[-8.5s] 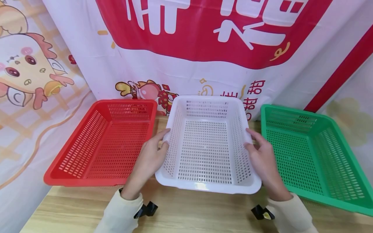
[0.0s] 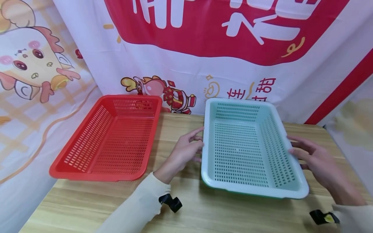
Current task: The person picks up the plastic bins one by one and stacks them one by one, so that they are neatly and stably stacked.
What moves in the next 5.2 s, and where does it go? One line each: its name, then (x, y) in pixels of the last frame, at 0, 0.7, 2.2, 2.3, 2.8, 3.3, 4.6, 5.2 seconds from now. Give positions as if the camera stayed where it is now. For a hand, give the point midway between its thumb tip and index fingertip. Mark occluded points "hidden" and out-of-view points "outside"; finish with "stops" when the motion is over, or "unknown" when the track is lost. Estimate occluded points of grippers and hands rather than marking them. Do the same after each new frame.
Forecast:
white perforated plastic basket: (246, 147) (231, 145) (229, 144) stops
green perforated plastic basket: (245, 152) (231, 151) (228, 150) stops
left hand: (201, 134) (185, 132) (182, 134) (181, 134) (172, 135) (157, 134) (89, 128) (71, 128)
right hand: (283, 141) (267, 137) (266, 138) (268, 138) (263, 135) (235, 135) (161, 131) (147, 135)

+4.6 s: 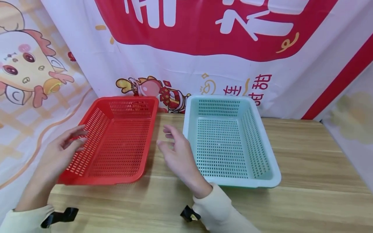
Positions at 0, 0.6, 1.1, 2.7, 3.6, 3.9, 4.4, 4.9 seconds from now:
red perforated plastic basket: (111, 140) (111, 140) (110, 140) (111, 140) (109, 132) (116, 129) (141, 125) (178, 123)
left hand: (85, 132) (66, 132) (70, 138) (68, 139) unknown
right hand: (158, 132) (144, 136) (142, 138) (143, 137) (145, 128) (158, 123) (189, 119) (227, 116)

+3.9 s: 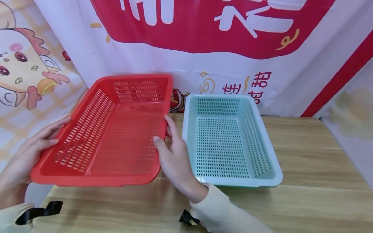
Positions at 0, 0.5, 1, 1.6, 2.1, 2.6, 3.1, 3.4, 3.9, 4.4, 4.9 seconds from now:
red perforated plastic basket: (114, 130) (139, 126) (178, 123) (221, 121) (229, 125) (231, 129) (229, 133) (229, 136) (228, 137) stops
left hand: (61, 128) (83, 121) (119, 119) (165, 117) (178, 123) (181, 126) (181, 128) (182, 130) (181, 132) stops
right hand: (157, 124) (189, 118) (228, 116) (272, 115) (276, 119) (271, 123) (266, 127) (264, 128) (264, 131) stops

